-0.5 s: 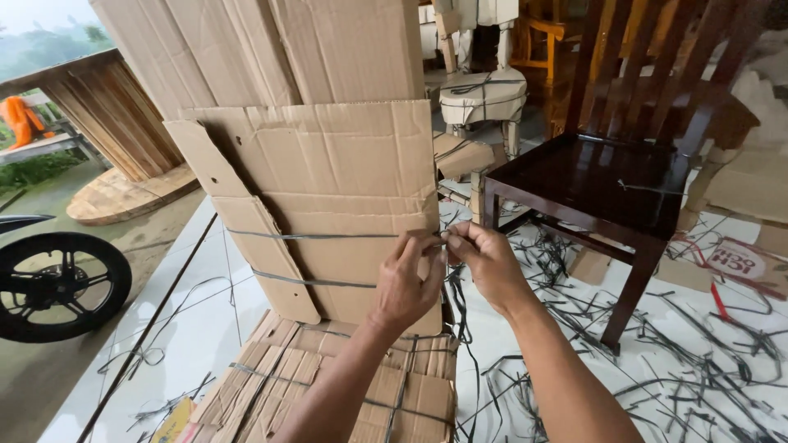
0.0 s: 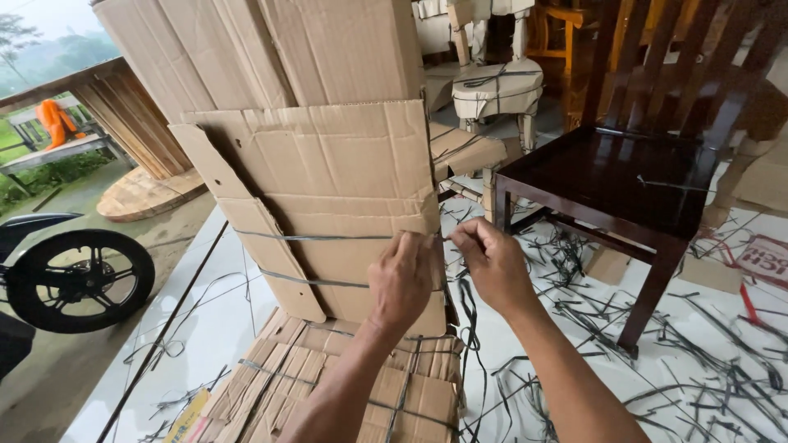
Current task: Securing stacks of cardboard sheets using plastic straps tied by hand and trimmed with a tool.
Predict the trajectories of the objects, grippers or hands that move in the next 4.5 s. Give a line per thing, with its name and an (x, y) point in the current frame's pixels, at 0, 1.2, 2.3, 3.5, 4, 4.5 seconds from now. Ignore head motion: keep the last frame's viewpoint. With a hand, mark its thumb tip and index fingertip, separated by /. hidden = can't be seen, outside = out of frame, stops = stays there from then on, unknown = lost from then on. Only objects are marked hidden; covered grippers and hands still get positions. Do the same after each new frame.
red utility knife: hidden outside outside hidden (621, 357) (454, 274)
dark grey plastic strap: (443, 240) (443, 238) (447, 280) (454, 241) (444, 245) (437, 245)
left hand: (426, 241)/(426, 248) (441, 266)/(452, 269) (450, 293)/(456, 291) (452, 286)/(462, 292) (433, 288)/(449, 285) (458, 308)/(473, 291)
right hand: (456, 236)/(450, 240) (451, 327)/(441, 336) outside unknown

